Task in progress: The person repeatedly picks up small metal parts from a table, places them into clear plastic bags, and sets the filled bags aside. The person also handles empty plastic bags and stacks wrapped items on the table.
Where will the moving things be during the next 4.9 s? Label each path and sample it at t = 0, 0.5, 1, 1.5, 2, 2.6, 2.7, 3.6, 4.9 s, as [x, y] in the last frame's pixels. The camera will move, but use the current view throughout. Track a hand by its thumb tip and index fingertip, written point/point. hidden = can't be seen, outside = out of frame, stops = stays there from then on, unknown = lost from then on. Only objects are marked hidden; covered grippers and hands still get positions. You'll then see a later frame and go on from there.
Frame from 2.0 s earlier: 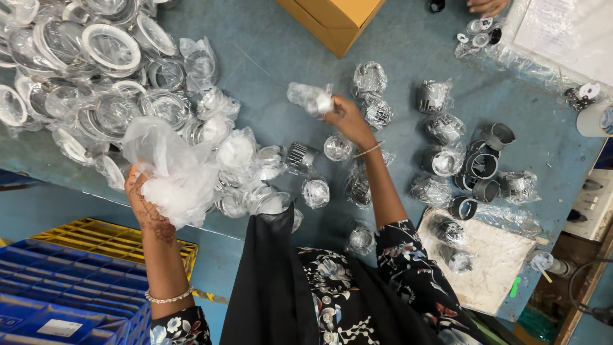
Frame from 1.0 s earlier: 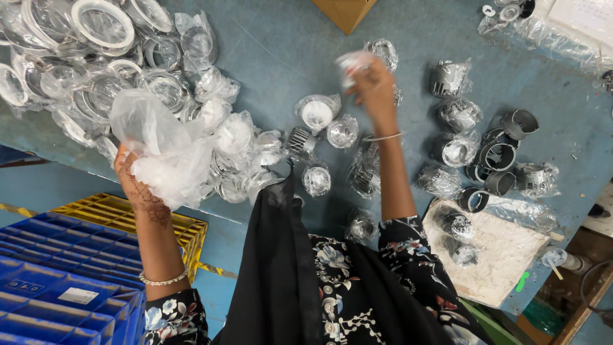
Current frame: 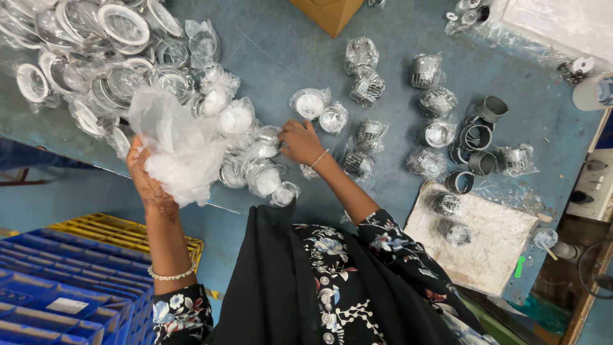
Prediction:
bunch of empty clear plastic bags: [174, 149] [280, 183] [334, 197] [338, 182] [307, 184] [286, 179] [281, 170] [261, 35] [341, 205]
dark grey metal ring: hidden hidden hidden hidden hidden hidden hidden [284, 29] [363, 201]
left hand: [134, 143]/[143, 121] [267, 157]/[289, 148] [326, 164]/[362, 166] [316, 171]/[358, 162] [298, 172]/[313, 164] [282, 154]/[284, 157] [274, 144]/[273, 140] [287, 24]/[287, 22] [358, 209]/[347, 199]
right hand: [281, 152]/[277, 140] [269, 224]/[267, 182] [324, 191]/[338, 186] [338, 170]/[338, 156] [313, 201]/[314, 170] [308, 218]/[293, 186] [310, 218]/[297, 187] [400, 185]/[399, 169] [373, 231]/[375, 222]

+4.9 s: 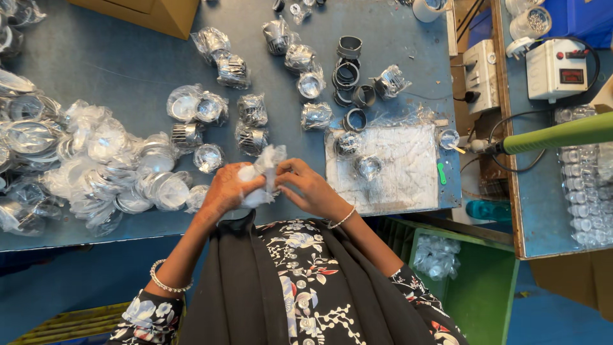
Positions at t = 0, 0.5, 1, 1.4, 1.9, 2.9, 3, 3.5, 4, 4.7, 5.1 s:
bunch of empty clear plastic bags: [252, 185] [256, 188] [244, 204] [255, 212] [260, 229] [243, 197] [240, 198] [247, 193] [237, 210] [233, 207] [270, 180]
dark grey metal ring: [269, 172] [274, 175] [267, 183] [276, 203] [288, 214] [383, 103] stops
left hand: [266, 182]/[258, 178] [270, 186]/[261, 182] [253, 189]/[265, 183] [261, 182]/[264, 193] [267, 195]/[278, 210] [236, 179]/[245, 183] [230, 182]/[239, 187] [239, 179]/[246, 181] [225, 198]/[233, 202] [221, 198]/[230, 199] [262, 170]/[265, 175]
right hand: [281, 193]/[278, 184] [276, 188]/[279, 182] [290, 181]/[287, 168] [282, 201]/[277, 188] [292, 214]/[279, 210] [364, 111]/[367, 107] [360, 117]/[364, 110] [438, 103]/[445, 89] [457, 100]/[475, 75] [462, 94]/[475, 78] [424, 57]/[421, 57]

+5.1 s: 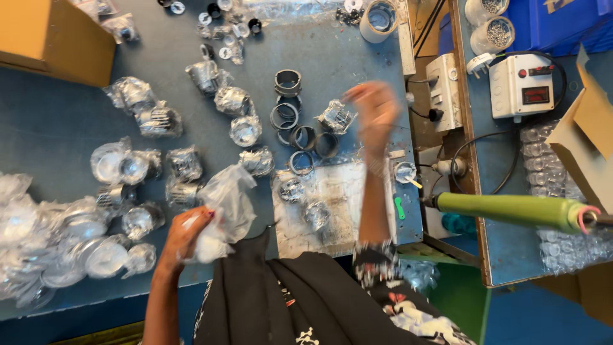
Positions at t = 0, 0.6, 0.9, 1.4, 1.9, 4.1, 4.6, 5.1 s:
bunch of empty clear plastic bags: [218, 225] [195, 241] [165, 253] [174, 257] [204, 186] hidden hidden hidden
left hand: [208, 217]/[214, 220] [171, 224]/[182, 222] [126, 242]/[142, 236] [166, 234]/[189, 210] [165, 193]/[203, 177] unknown
right hand: [362, 94]/[359, 94] [209, 232]/[195, 211] [201, 242]/[187, 236] [171, 292]/[153, 271] [203, 187]/[198, 166] [325, 220]/[341, 203] [330, 212]/[339, 201] [329, 213]/[333, 214]

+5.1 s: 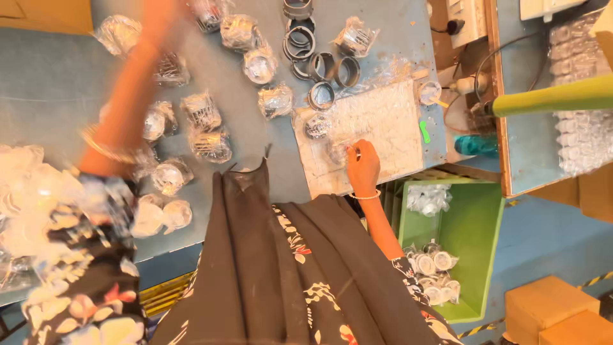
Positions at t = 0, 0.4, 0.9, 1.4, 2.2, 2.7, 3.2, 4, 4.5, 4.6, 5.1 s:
grey finned metal housing: [342, 151] [318, 160] [305, 160] [290, 149] [279, 155] [274, 141] [281, 155] [292, 160] [361, 105] [361, 107] [361, 118]
clear plastic wrapper: [342, 151] [318, 161] [305, 161] [289, 150] [281, 157] [271, 143] [278, 153] [275, 160] [281, 151] [293, 148] [286, 155]
left hand: [242, 46]/[236, 32] [313, 156]/[304, 144] [304, 158]/[297, 144] [285, 137]/[286, 139] [262, 145]/[252, 136] [262, 133]/[256, 122] [265, 133]/[264, 130] [268, 126]/[257, 128] [273, 117]/[273, 117] [284, 117]/[283, 116] [255, 109]/[265, 110]
right hand: [351, 148]/[355, 148] [327, 151]/[334, 156] [314, 150]/[319, 150] [295, 155]/[298, 141] [310, 139]/[311, 140] [289, 142]/[290, 138] [289, 154]/[291, 156] [299, 165]/[307, 158] [354, 89]/[362, 88] [336, 89]/[337, 93] [266, 127]/[269, 114]

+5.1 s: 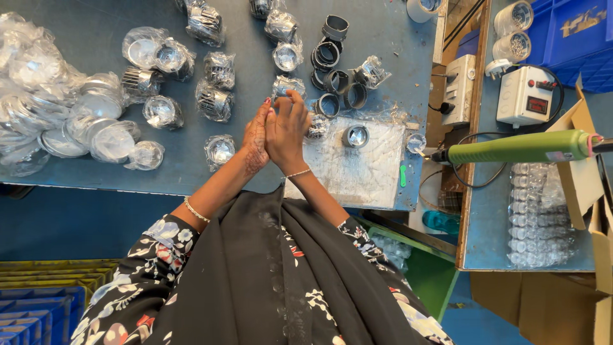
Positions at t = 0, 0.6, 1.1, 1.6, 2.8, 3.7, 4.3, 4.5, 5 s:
grey finned metal housing: [317, 126] [297, 132] [276, 149] [269, 151] [276, 148] stops
clear plastic wrapper: [317, 126] [297, 132] [276, 149] [269, 151] [276, 148] [275, 144] [276, 145] [274, 142] [269, 145]
left hand: [266, 97]/[275, 103] [281, 132]/[283, 133] [271, 149]/[267, 137] [266, 148]/[270, 138] [276, 148]/[274, 142] [271, 133]/[257, 129] [260, 135]/[258, 129] [264, 136]/[262, 130] [275, 125]/[266, 134]
right hand: [271, 111]/[279, 102] [306, 132]/[302, 119] [278, 153]/[277, 143] [278, 152]/[276, 148] [283, 147]/[283, 141] [285, 140]/[293, 135] [299, 132]/[304, 129] [282, 133]/[281, 132] [272, 140]/[282, 144]

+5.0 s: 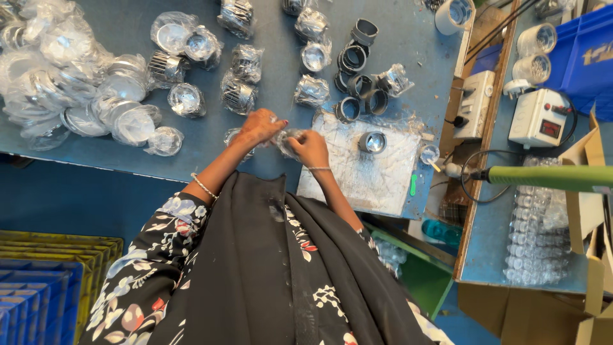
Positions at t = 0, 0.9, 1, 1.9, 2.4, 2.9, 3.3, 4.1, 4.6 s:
grey finned metal housing: [289, 143] [312, 127] [326, 127] [342, 140] stops
plastic-wrapped metal housing: [235, 139] [235, 139] [235, 139] [242, 143] [240, 145] [247, 146] [258, 141] [262, 142] [257, 135]
clear plastic wrapper: [284, 140] [292, 117] [273, 101] [215, 156] [221, 157] [239, 165] [253, 161] [254, 162] [253, 156]
left hand: [292, 121]/[282, 129] [281, 101]/[279, 109] [254, 91]/[254, 98] [198, 144]/[202, 137] [218, 129]/[215, 141] [250, 146]/[249, 133] [258, 138]/[257, 135] [264, 142]/[259, 137] [253, 132]/[248, 131]
right hand: [288, 135]/[296, 140] [336, 126]/[334, 128] [345, 128]/[342, 132] [252, 148]/[253, 139] [253, 152]/[251, 149] [265, 140]/[260, 132] [272, 146]/[278, 139] [272, 145]/[278, 145] [288, 144]/[294, 149]

